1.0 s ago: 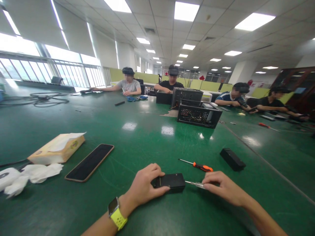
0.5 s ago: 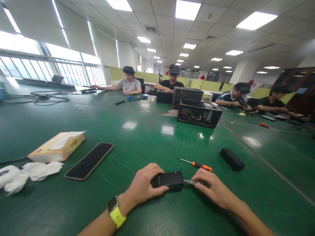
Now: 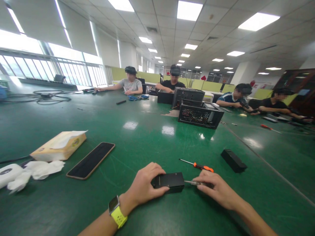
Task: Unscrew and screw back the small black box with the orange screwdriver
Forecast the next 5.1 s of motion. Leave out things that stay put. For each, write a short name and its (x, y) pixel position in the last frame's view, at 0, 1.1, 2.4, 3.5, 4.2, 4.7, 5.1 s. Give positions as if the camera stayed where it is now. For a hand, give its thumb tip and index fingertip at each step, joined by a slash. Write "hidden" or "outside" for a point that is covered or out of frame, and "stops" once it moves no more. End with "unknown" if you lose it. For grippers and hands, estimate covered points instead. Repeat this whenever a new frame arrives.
small black box: (168, 182) (168, 179) (169, 181) (171, 185) (219, 159) (216, 150) (216, 150)
clear-handled tester screwdriver: (199, 184) (202, 186) (201, 183) (207, 186) stops
left hand: (167, 188)/(166, 176) (167, 188)/(168, 174) (166, 186)/(167, 173) (165, 193)/(168, 179) (164, 179)/(164, 170) stops
right hand: (197, 186)/(193, 186) (204, 188)/(206, 191) (199, 185)/(198, 184) (176, 194)/(174, 177) (218, 159)/(227, 163) (217, 162)/(216, 155) (236, 163)/(243, 166)

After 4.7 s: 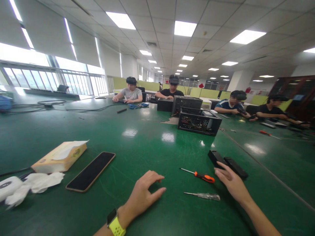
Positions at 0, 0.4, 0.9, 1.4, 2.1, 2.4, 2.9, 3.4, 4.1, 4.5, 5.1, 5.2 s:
small black box: (236, 167) (239, 169) (181, 194) (177, 199) (179, 191) (178, 191) (177, 191) (178, 201) stops
orange and black screwdriver: (198, 174) (198, 174) (198, 174) (198, 174) (198, 172) (203, 169) (217, 172) (194, 168) (193, 177) (197, 178) (198, 179) (195, 177)
left hand: (164, 189)/(165, 180) (164, 189)/(165, 182) (171, 210)/(170, 178) (169, 204)/(170, 190) (170, 205)/(168, 191) unknown
right hand: (218, 170)/(217, 164) (237, 171)/(246, 175) (190, 205)/(188, 188) (203, 197)/(203, 197) (205, 178)/(204, 176) (212, 173)/(210, 171) (225, 163)/(223, 158) (198, 157)/(194, 148) (200, 169)/(193, 163) (203, 171)/(196, 164) (201, 173)/(197, 165) (201, 172)/(196, 164)

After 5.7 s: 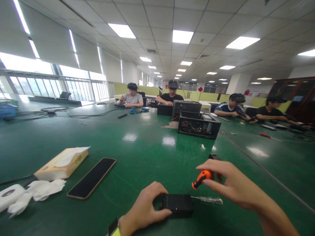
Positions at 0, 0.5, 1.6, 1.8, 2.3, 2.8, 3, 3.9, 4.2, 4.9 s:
orange and black screwdriver: (196, 184) (198, 185) (198, 182) (199, 184) (198, 184) (199, 185) (198, 186) (199, 187) (199, 188) (196, 193)
right hand: (201, 179)/(198, 176) (201, 177)/(211, 183) (206, 177)/(205, 177) (203, 176)/(217, 184) (206, 179)/(211, 182) (205, 179)/(215, 184) (207, 181)/(211, 183) (203, 180)/(218, 187) (203, 181)/(216, 187) (207, 188)/(206, 186)

